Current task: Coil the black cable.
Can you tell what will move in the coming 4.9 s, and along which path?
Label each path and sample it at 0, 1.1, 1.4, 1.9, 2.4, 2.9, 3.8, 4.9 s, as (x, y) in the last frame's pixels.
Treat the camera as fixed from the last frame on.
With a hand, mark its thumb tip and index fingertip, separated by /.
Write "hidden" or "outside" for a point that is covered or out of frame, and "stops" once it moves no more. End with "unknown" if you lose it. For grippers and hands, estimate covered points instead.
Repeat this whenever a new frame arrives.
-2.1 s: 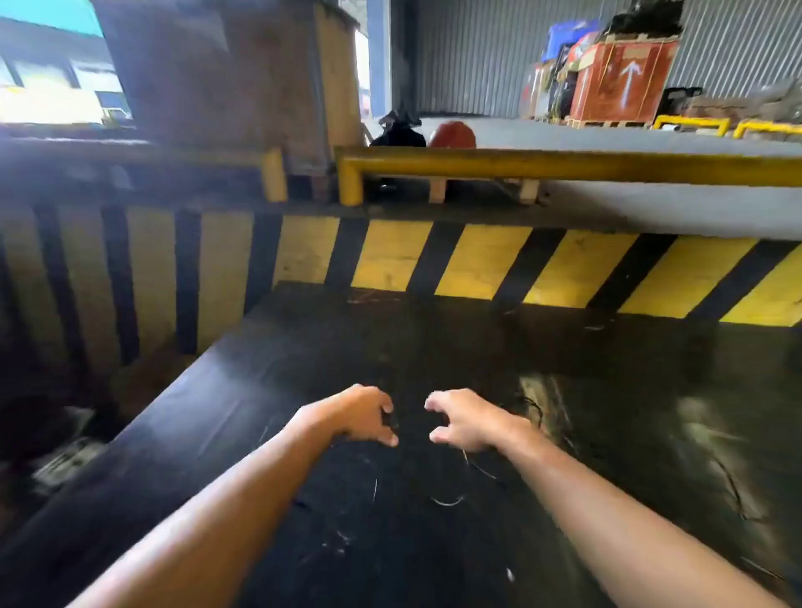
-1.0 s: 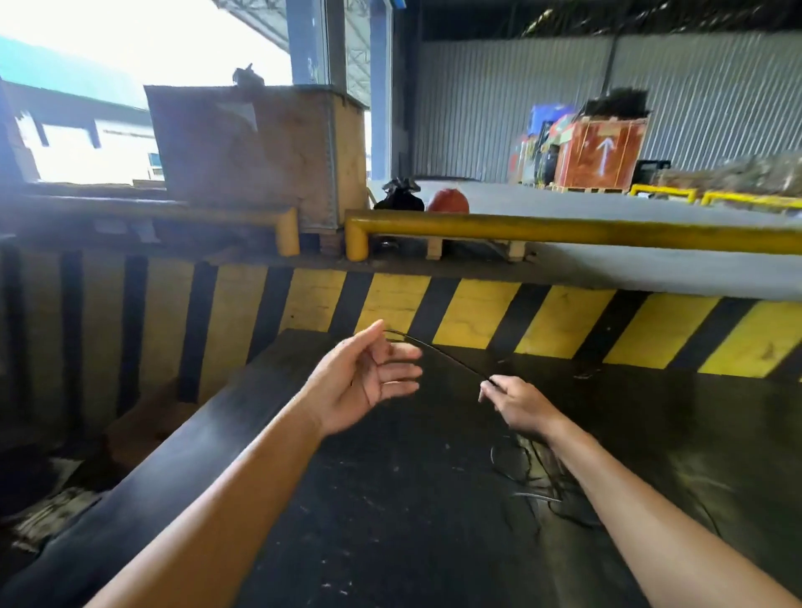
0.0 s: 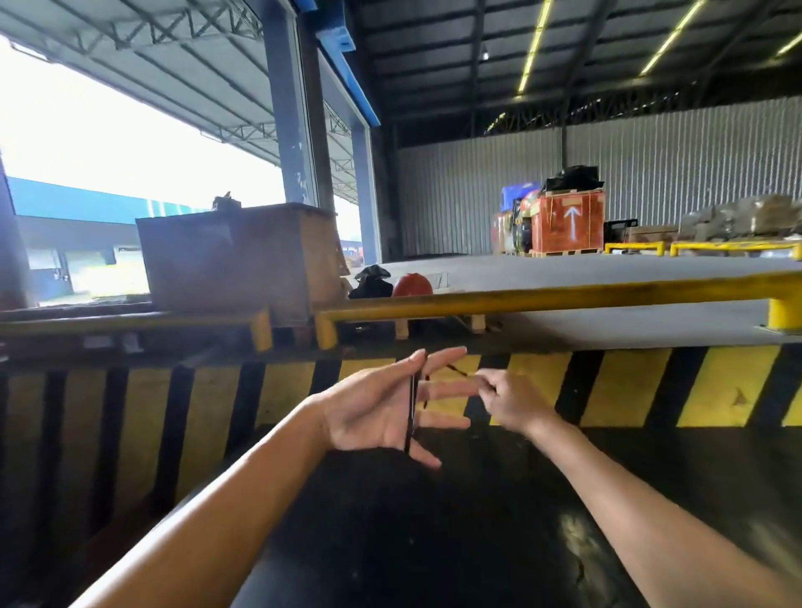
black cable: (412, 407) (389, 342) (398, 390) (413, 325) (398, 390) (402, 279) (373, 328) (380, 431)
left hand: (424, 355)/(467, 358) (389, 298)/(411, 288) (418, 357)/(435, 356) (399, 277)/(432, 267) (423, 352)/(440, 376) (396, 236)/(427, 231) (378, 290)/(401, 308) (410, 396)/(419, 429)
right hand: (470, 378)/(465, 389) (394, 458)/(408, 468) (459, 347)/(472, 351) (429, 407)/(444, 437) (495, 273)/(498, 273) (404, 436)/(418, 455) (429, 417)/(440, 424) (498, 358)/(514, 366)

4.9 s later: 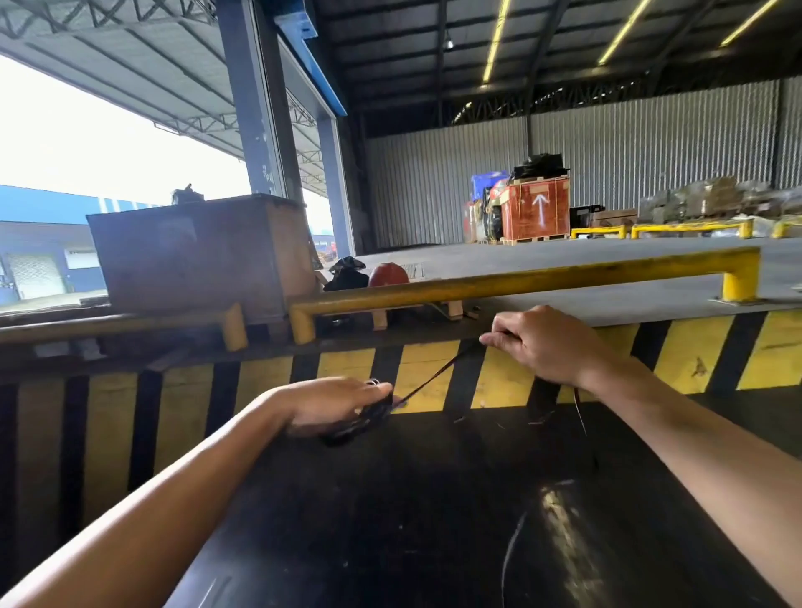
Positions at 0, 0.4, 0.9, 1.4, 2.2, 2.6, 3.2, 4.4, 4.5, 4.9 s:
black cable: (366, 417) (421, 312) (398, 429) (410, 340) (463, 356) (413, 382) (449, 406) (459, 439) (459, 432) (477, 493)
left hand: (394, 380)/(406, 413) (399, 262)/(440, 255) (433, 388)/(450, 415) (404, 294)/(435, 301) (450, 303)/(503, 305) (427, 362)/(432, 388) (451, 337)/(492, 392) (473, 369)/(456, 394) (463, 362)/(454, 388) (501, 429)/(483, 473)
right hand: (481, 336)/(496, 344) (411, 424)/(417, 413) (461, 351)/(468, 359) (417, 456)/(426, 458) (484, 382)/(477, 419) (430, 448)/(446, 461) (465, 382)/(450, 402) (455, 412)/(448, 408) (471, 418)/(460, 432) (497, 456)/(478, 470)

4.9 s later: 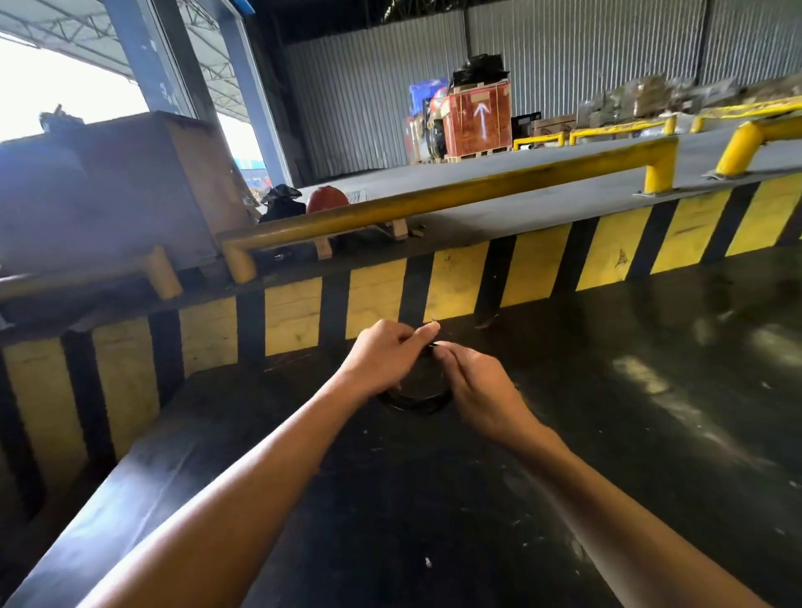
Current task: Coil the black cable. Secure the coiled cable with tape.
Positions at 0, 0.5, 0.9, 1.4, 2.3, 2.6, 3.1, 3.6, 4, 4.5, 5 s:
black cable: (419, 380) (438, 559) outside (471, 511) (439, 462) (439, 451) (439, 446) (449, 420) (449, 415) (444, 396) (443, 402)
black tape piece with white backing: hidden outside outside (504, 449) (470, 411) (494, 382) (496, 370) (479, 372) (474, 360) (452, 345) (453, 348)
left hand: (437, 321)/(424, 363) (452, 517)/(462, 517) (465, 569)/(473, 563) (492, 463)/(496, 461) (473, 421)/(474, 428) (472, 406)/(472, 413) (466, 392)/(467, 404) (464, 365)/(463, 375) (458, 356)/(466, 361) (439, 344)/(451, 354) (442, 346)/(455, 359)
right hand: (434, 344)/(417, 359) outside outside (510, 442)/(511, 439) (468, 402)/(463, 416) (514, 367)/(501, 386) (488, 367)/(492, 366) (463, 379)/(462, 377) (465, 366)/(461, 342) (451, 388)/(452, 354) (444, 376)/(445, 367)

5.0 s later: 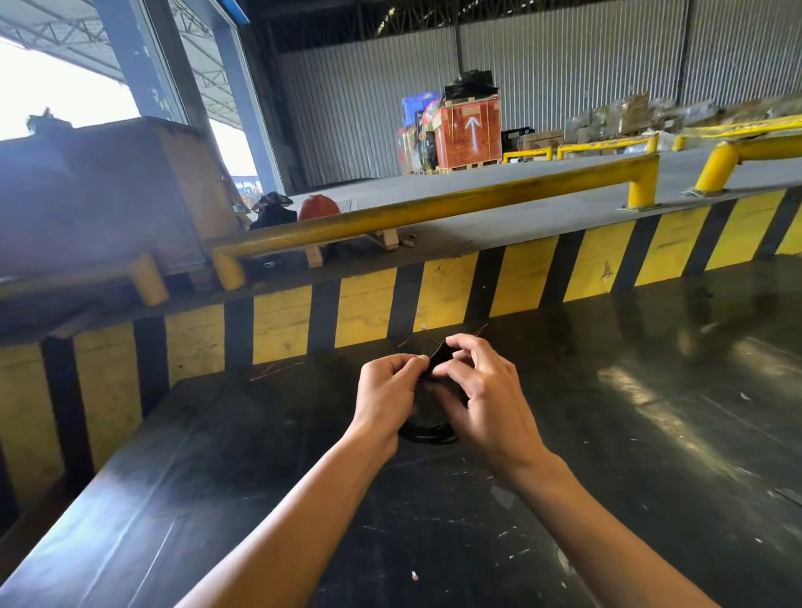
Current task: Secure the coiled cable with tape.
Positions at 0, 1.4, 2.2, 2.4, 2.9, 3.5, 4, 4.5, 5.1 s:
black cable: (429, 411) (447, 422) (387, 565) outside (418, 560) (416, 496) (420, 489) (409, 459) (422, 438)
black tape piece with white backing: (440, 357) (449, 376) (403, 555) outside (434, 548) (438, 512) (443, 481) (442, 463) (464, 453)
black tape piece with white backing: outside outside outside outside (445, 494) (440, 447) (446, 457) (460, 405) (455, 407)
left hand: (428, 355)/(441, 368) (440, 366)/(444, 389) (402, 532)/(398, 507) (408, 562)/(413, 559) (439, 506)/(449, 520) (441, 450)/(441, 474) (439, 432)/(441, 458) (423, 400)/(418, 421) (428, 364)/(432, 385)
right hand: (430, 385)/(432, 376) (453, 370)/(465, 356) outside outside (449, 488)/(452, 480) (448, 451)/(427, 431) (440, 446)/(440, 446) (480, 396)/(477, 408) (428, 425)/(430, 420)

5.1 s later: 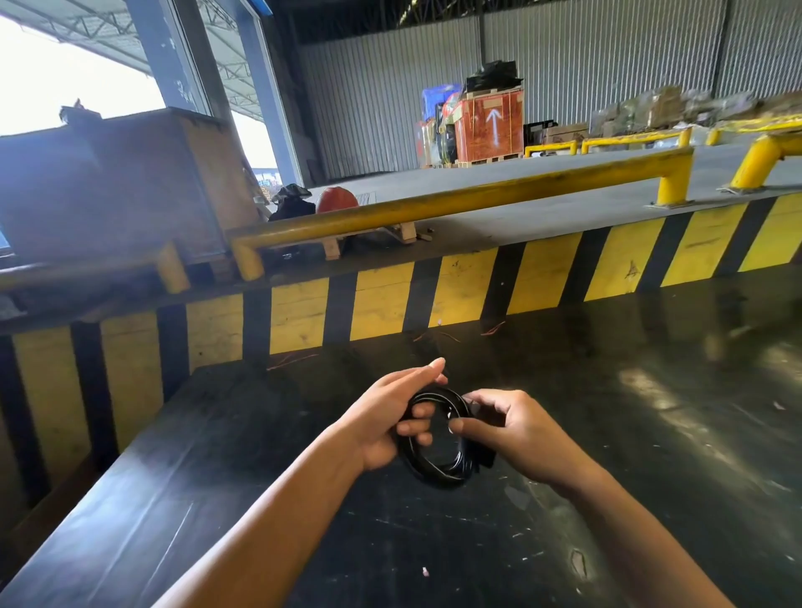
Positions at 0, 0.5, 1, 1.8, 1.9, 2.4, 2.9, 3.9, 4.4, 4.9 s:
black cable: (439, 436) (450, 399) (451, 396) (468, 409) (469, 407) (477, 413) (465, 419) (462, 472) (475, 498) (489, 475)
black tape piece with white backing: (482, 454) (488, 425) hidden hidden hidden (506, 444) (482, 442) (475, 511) (496, 548) (476, 515)
black tape piece with white backing: (476, 407) (505, 373) (475, 393) (475, 399) (476, 400) (495, 406) (488, 406) (477, 423) (479, 436) (514, 442)
left hand: (447, 361)/(450, 383) (438, 387)/(444, 383) (441, 382)/(446, 375) (463, 407)/(468, 375) (465, 409)/(472, 374) (476, 415)/(475, 371) (470, 432)/(470, 376) (459, 464)/(474, 421) (467, 481)/(478, 455) (476, 499)/(473, 483)
right hand: (446, 423)/(447, 419) (488, 381)/(486, 376) (464, 401)/(455, 400) (474, 403)/(457, 385) (476, 405)/(459, 386) (496, 403)/(474, 386) (486, 413)/(481, 407) (473, 411)/(469, 417) (471, 419)/(470, 417) (519, 429)/(525, 426)

